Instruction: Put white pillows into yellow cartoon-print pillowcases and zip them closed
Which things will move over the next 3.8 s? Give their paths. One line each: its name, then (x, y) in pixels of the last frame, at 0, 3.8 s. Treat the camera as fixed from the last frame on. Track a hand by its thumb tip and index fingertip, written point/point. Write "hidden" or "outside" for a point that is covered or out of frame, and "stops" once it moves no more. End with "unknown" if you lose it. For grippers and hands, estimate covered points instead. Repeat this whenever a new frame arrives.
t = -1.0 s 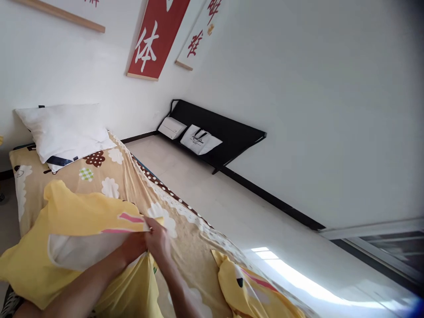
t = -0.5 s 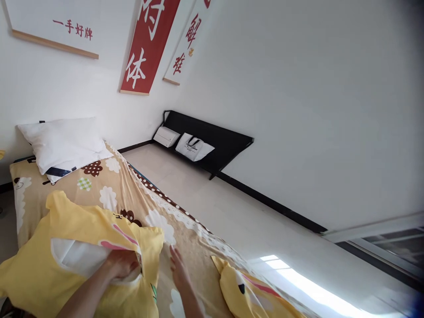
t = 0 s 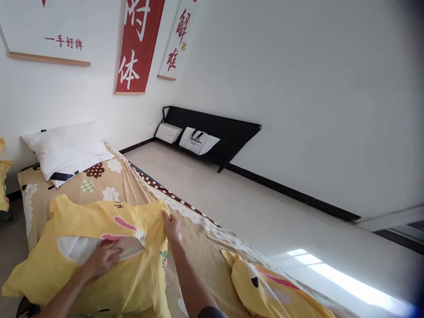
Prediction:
white pillow in yellow cartoon pillowcase: (96, 254) (99, 268)
right hand: (164, 210)/(162, 214) outside/(162, 315)

